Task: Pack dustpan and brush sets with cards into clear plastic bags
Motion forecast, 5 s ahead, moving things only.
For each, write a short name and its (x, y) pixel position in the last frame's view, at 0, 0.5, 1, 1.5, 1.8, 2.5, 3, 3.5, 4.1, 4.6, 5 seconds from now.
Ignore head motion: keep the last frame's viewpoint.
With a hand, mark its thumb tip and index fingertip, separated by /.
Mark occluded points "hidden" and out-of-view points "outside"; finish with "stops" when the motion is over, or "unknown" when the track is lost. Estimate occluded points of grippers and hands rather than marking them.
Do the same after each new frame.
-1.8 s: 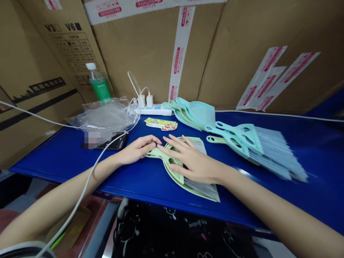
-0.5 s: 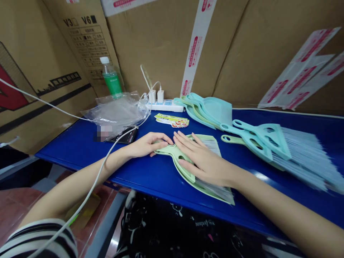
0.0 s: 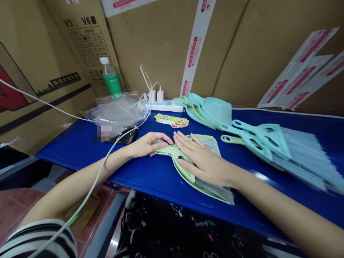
yellow printed label card: (173, 120) (173, 120) (173, 120) (171, 118) (173, 117) (218, 143) (214, 168) (212, 172) stops
right hand: (176, 162)/(167, 139) (175, 164)/(167, 139) (194, 138)/(186, 131) (186, 122)/(181, 126) (185, 122)/(184, 126) (217, 144)/(200, 141) (213, 168)/(218, 154) (206, 179)/(206, 149) (209, 159)/(203, 135) (216, 137)/(205, 135) (209, 138)/(205, 146)

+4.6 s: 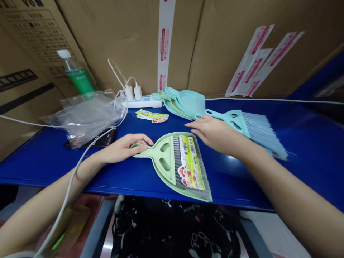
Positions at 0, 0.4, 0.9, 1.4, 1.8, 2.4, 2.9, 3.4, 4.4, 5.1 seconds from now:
green dustpan and brush set: (175, 161) (175, 162) (176, 163) (176, 160) (181, 157) (198, 141) (201, 147) (202, 150) (179, 157) (180, 153)
yellow printed label card: (190, 163) (190, 163) (190, 164) (190, 162) (195, 158) (216, 145) (221, 150) (219, 152) (191, 159) (193, 154)
clear plastic bag: hidden hidden (82, 118) (87, 117) (93, 121) (136, 141) (142, 145) (142, 143) (144, 143) (147, 147)
left hand: (150, 147)/(152, 148) (149, 146)/(152, 148) (118, 124)/(122, 115) (108, 126)/(112, 123) (111, 126)/(117, 128) (145, 163)/(151, 169) (146, 164)/(165, 166) (149, 159)/(156, 162) (151, 160)/(157, 165) (124, 136)/(125, 141)
right hand: (191, 129)/(183, 128) (185, 131)/(183, 139) (183, 131)/(180, 138) (185, 130)/(182, 139) (189, 125)/(188, 134) (207, 113)/(206, 119) (207, 119)/(209, 127) (207, 120)/(210, 129) (191, 126)/(192, 135) (193, 123)/(192, 131)

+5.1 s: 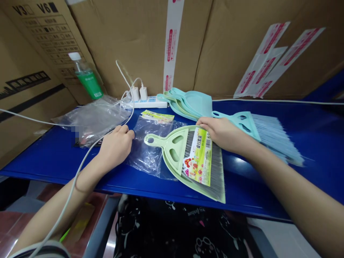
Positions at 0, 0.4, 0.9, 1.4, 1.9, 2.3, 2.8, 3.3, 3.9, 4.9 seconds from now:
green dustpan and brush set: (185, 154) (183, 156) (178, 158) (172, 155) (174, 149) (176, 149) (177, 150) (178, 149) (173, 143) (172, 140)
yellow printed label card: (199, 156) (196, 158) (190, 161) (184, 159) (185, 149) (187, 150) (188, 152) (188, 152) (183, 144) (182, 141)
clear plastic bag: (152, 148) (152, 153) (149, 154) (146, 152) (150, 151) (151, 152) (152, 152) (152, 152) (152, 147) (152, 145)
left hand: (130, 136)/(131, 141) (139, 136)/(142, 139) (143, 138)/(141, 140) (137, 136)/(137, 134) (136, 136)/(137, 136) (137, 137)/(138, 136) (139, 136)/(140, 136) (140, 136)/(141, 135) (134, 135)/(136, 133) (133, 135)/(135, 132)
right hand: (200, 125)/(199, 133) (198, 124)/(199, 130) (193, 129)/(194, 134) (188, 128)/(188, 128) (188, 134)/(183, 119) (186, 130)/(183, 120) (182, 133)/(186, 125) (181, 130)/(190, 125) (190, 132)/(181, 121) (189, 139)/(192, 114)

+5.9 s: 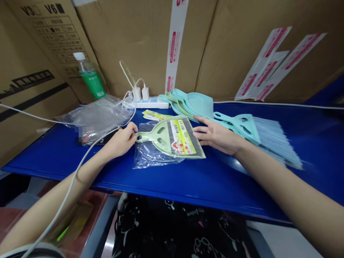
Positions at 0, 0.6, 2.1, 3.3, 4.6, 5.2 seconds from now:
green dustpan and brush set: (170, 138) (168, 132) (168, 132) (168, 136) (162, 144) (163, 145)
yellow printed label card: (181, 138) (180, 131) (179, 131) (179, 136) (171, 145) (172, 147)
clear plastic bag: (160, 145) (161, 141) (163, 141) (166, 142) (173, 149) (173, 151)
left hand: (133, 136)/(135, 134) (132, 136)/(136, 134) (133, 136)/(136, 135) (133, 136)/(136, 135) (127, 131)/(133, 129) (131, 128)/(135, 126)
right hand: (190, 133)/(190, 116) (188, 132)/(180, 121) (195, 155)/(181, 123) (186, 146)/(183, 141) (196, 147)/(204, 146) (192, 148)/(188, 135)

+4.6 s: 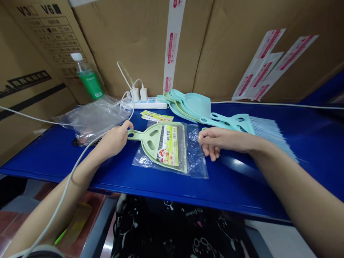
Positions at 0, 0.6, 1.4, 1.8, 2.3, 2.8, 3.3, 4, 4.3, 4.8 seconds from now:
green dustpan and brush set: (161, 144) (161, 146) (166, 148) (167, 147) (166, 143) (172, 144) stops
clear plastic bag: (171, 149) (171, 151) (174, 158) (173, 157) (172, 153) (173, 154) (175, 154) (174, 152) (174, 150) (174, 147)
left hand: (125, 132)/(131, 130) (129, 129)/(133, 127) (144, 141)/(151, 143) (147, 142)/(153, 139) (153, 153)/(155, 155) (151, 158)/(157, 157) (152, 161)/(158, 159) (149, 193)/(159, 171) (152, 169)/(156, 170) (156, 156)/(154, 160)
right hand: (194, 147)/(201, 146) (190, 148)/(186, 135) (198, 142)/(191, 141) (191, 141)/(183, 133) (192, 159)/(195, 151) (197, 168)/(203, 159) (200, 169)/(203, 165) (192, 184)/(195, 171) (196, 177)/(197, 176) (190, 157)/(198, 164)

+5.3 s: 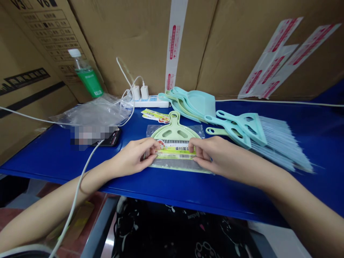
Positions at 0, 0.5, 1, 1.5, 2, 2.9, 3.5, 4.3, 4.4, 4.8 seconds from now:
left hand: (154, 154)/(158, 155) (153, 151)/(159, 156) (154, 155)/(171, 154) (143, 146)/(158, 153) (145, 146)/(147, 153) (147, 149)/(147, 151) (149, 148)/(149, 150) (155, 164)/(168, 164) (158, 168)/(169, 166) (160, 166)/(170, 161)
right hand: (195, 156)/(195, 159) (200, 156)/(187, 155) (199, 155)/(172, 157) (211, 156)/(193, 161) (203, 149)/(207, 159) (204, 160)/(207, 158) (198, 154)/(209, 160) (193, 157)/(192, 165) (190, 157)/(190, 165) (181, 169)/(172, 165)

